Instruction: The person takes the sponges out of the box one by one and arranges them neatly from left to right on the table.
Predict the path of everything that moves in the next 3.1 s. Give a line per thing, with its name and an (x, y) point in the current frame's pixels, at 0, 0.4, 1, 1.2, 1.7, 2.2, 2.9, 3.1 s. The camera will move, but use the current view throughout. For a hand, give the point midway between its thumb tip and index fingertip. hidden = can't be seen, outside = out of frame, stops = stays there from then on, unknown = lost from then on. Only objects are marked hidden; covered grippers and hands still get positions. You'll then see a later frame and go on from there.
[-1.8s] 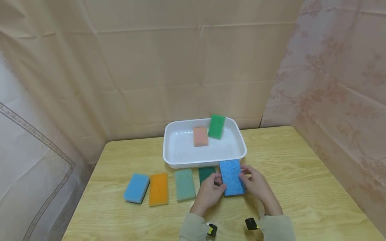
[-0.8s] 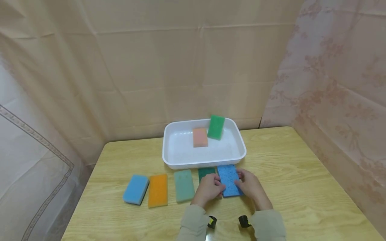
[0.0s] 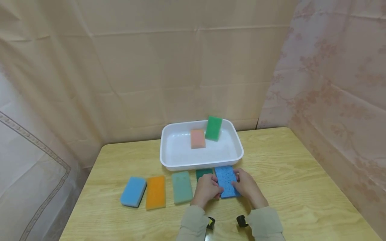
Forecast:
left hand: (222, 185) (222, 186) (221, 186) (221, 186) (221, 185) (221, 180) (220, 165) (222, 161)
right hand: (234, 177) (234, 177) (234, 177) (234, 177) (234, 175) (231, 166) (228, 146) (228, 140)

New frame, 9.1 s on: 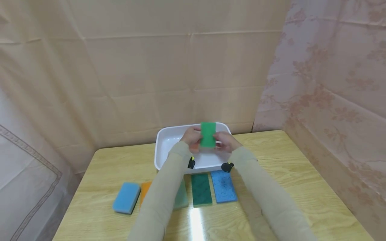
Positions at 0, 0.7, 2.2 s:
right hand: (213, 136) (216, 131) (223, 134)

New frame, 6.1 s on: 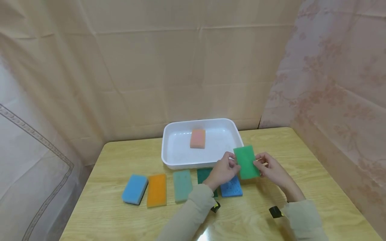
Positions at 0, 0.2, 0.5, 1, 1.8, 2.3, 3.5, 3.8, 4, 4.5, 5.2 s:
bright green sponge: (247, 163) (248, 164) (249, 167) (251, 171) (251, 175) stops
left hand: (239, 162) (240, 164) (241, 168) (243, 171) (244, 175) (243, 177) stops
right hand: (255, 160) (255, 161) (257, 164) (258, 168) (259, 173) (257, 174) stops

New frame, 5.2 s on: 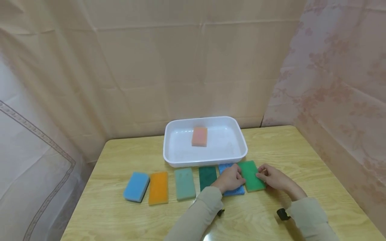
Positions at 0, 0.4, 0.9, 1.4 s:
left hand: (243, 176) (244, 177) (245, 174) (234, 167)
right hand: (258, 173) (258, 171) (256, 168) (250, 160)

